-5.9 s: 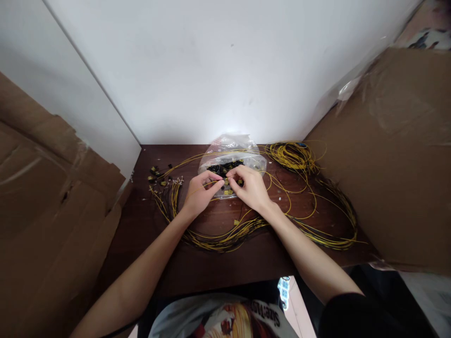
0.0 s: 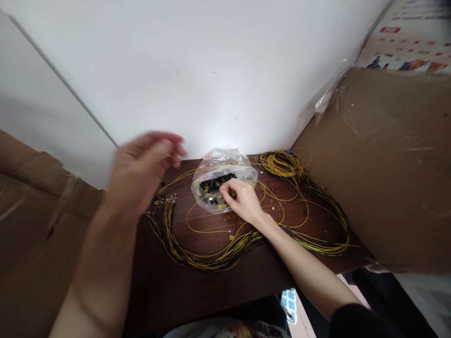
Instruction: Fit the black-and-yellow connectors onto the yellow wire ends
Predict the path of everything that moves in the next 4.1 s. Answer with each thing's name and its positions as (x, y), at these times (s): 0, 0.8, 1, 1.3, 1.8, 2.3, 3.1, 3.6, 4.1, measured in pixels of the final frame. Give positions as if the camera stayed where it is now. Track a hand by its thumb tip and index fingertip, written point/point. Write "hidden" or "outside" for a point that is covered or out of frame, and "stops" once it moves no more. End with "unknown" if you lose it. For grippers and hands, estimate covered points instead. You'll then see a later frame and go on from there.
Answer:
left hand: (187, 155)/(193, 153) (214, 196)/(216, 193) (215, 196)/(216, 193) (216, 196)/(216, 193) (215, 195)/(216, 195) (215, 196)/(215, 193) (219, 199)/(218, 200) (220, 201)/(214, 208) (217, 197)/(218, 192)

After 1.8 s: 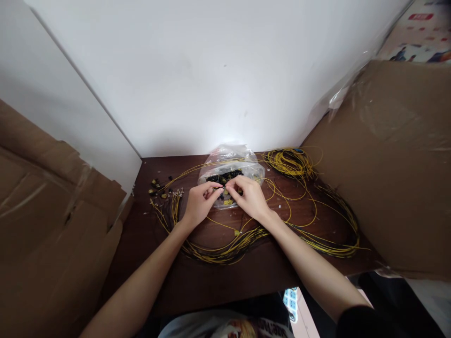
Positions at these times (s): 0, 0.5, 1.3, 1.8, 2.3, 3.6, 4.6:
left hand: (222, 190)/(222, 190) (221, 191)/(221, 189) (225, 194)/(224, 196) (226, 196)/(220, 203) (224, 192)/(225, 188) (208, 180)/(211, 182) (219, 192)/(219, 188)

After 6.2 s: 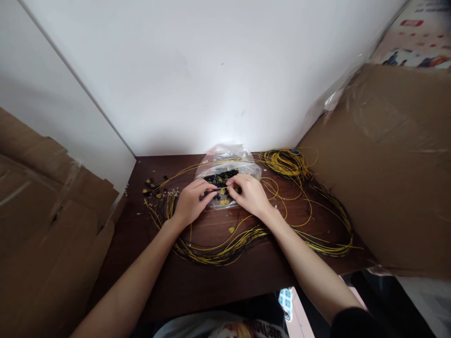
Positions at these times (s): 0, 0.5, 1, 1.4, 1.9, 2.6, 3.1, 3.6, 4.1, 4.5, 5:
thin yellow and black wire pair: (222, 188) (223, 188) (220, 191) (222, 186) (223, 178) (220, 189) (224, 188) (222, 188) (220, 190) (224, 187) (221, 191)
right hand: (230, 188)/(228, 188) (230, 186)/(230, 190) (226, 191)/(223, 194) (232, 182)/(229, 184) (236, 180)/(233, 182) (226, 189)/(225, 192) (234, 187)/(233, 189) (229, 188)/(230, 192) (225, 191)/(223, 191) (233, 183)/(232, 186) (224, 190)/(225, 188)

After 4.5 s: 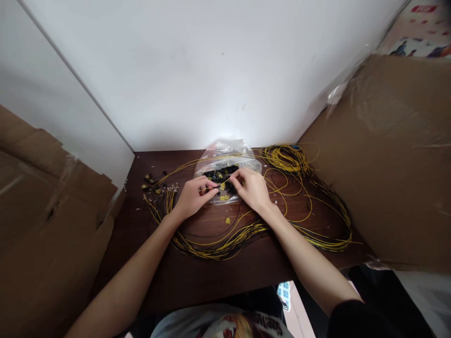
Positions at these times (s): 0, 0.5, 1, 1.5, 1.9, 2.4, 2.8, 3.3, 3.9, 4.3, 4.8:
thin yellow and black wire pair: (224, 182) (220, 187) (221, 186) (221, 181) (217, 181) (214, 182) (218, 184) stops
left hand: (218, 190)/(217, 189) (218, 191)/(218, 189) (217, 191)/(218, 189) (213, 182)/(212, 180) (208, 176)/(208, 173) (205, 174)/(206, 171) (216, 185)/(217, 177) (218, 187)/(217, 182) stops
right hand: (232, 179)/(231, 182) (223, 185)/(224, 183) (226, 185)/(226, 189) (233, 181)/(233, 185) (232, 185)/(231, 190) (226, 188)/(227, 191) (222, 185)/(221, 187) (219, 186)/(219, 188) (221, 185)/(220, 187) stops

